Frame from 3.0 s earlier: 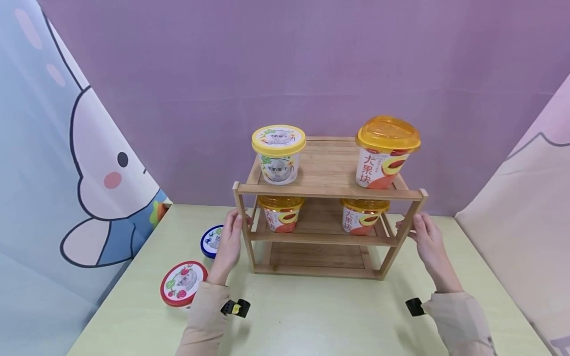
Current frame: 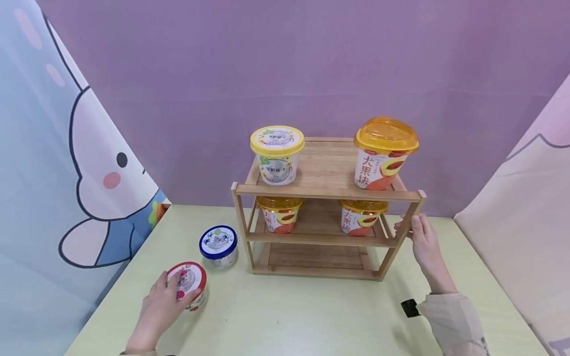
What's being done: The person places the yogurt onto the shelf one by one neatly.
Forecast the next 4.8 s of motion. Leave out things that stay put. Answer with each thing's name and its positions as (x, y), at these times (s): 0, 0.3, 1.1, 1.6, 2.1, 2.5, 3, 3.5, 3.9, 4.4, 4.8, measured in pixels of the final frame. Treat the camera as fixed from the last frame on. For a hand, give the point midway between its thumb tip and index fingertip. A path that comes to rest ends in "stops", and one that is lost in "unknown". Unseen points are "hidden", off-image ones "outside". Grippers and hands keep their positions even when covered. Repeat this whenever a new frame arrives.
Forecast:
yogurt cup with red lid: (188, 285) (190, 284) (193, 282) (191, 283) (192, 282) (195, 280) stops
left hand: (186, 285) (188, 284) (192, 281) (181, 283) (184, 283) (188, 280) (190, 276) (191, 276) (198, 276) stops

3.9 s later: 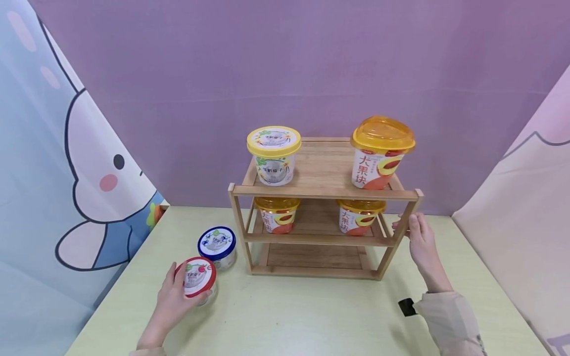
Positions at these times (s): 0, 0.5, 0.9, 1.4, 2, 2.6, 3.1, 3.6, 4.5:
yogurt cup with red lid: (196, 280) (196, 281) (196, 281) (198, 279) (223, 276) (260, 275) (301, 278) (324, 276) (341, 264)
left hand: (196, 278) (198, 278) (197, 278) (199, 275) (226, 274) (265, 275) (307, 281) (331, 280) (348, 267)

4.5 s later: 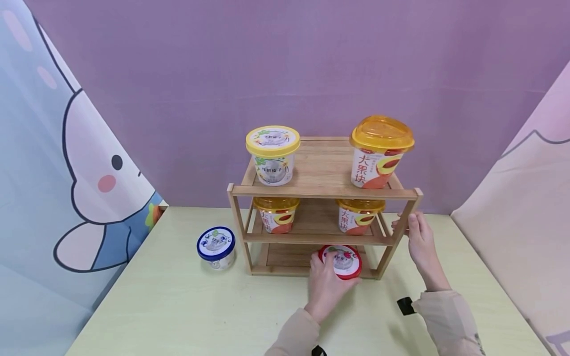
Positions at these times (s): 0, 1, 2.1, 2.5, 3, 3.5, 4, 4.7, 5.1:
yogurt cup with red lid: (340, 263) (346, 260) (349, 256) stops
left hand: (348, 267) (351, 261) (349, 254) (349, 248) (349, 246) (347, 249) (345, 261) (318, 275) (288, 271)

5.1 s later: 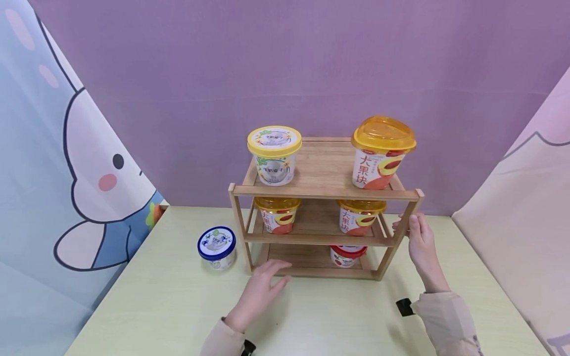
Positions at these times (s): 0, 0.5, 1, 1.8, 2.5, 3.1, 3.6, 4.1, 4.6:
left hand: (289, 272) (254, 267) (229, 259) (217, 253) (222, 251) (227, 248) (221, 253) (219, 254) (224, 253)

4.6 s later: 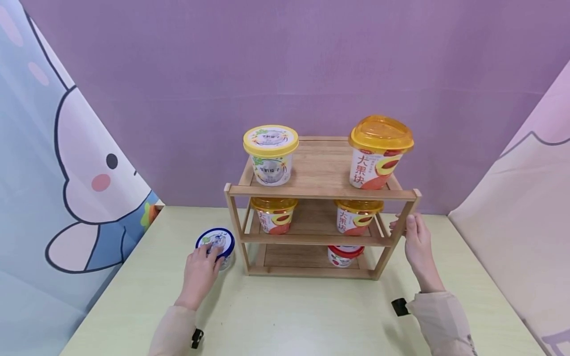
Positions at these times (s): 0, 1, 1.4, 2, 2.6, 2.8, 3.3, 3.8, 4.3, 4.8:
yogurt cup with blue lid: (216, 247) (216, 248) (215, 249) (216, 249) (215, 250) (213, 251) (209, 253) (205, 260) (221, 265) (254, 273)
left hand: (220, 253) (217, 252) (215, 250) (216, 248) (214, 249) (213, 250) (208, 252) (205, 261) (221, 269) (254, 278)

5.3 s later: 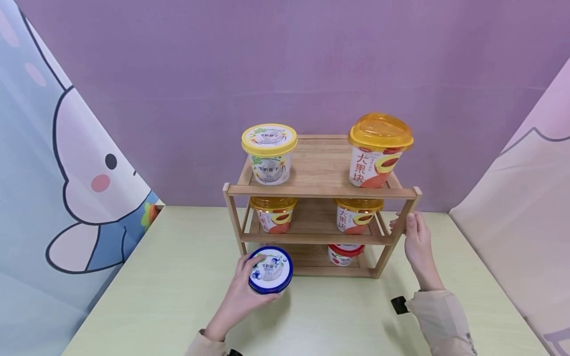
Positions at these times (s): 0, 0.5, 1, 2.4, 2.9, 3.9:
yogurt cup with blue lid: (270, 272) (280, 267) (280, 262) (279, 254) stops
left hand: (270, 276) (279, 268) (279, 259) (275, 244) stops

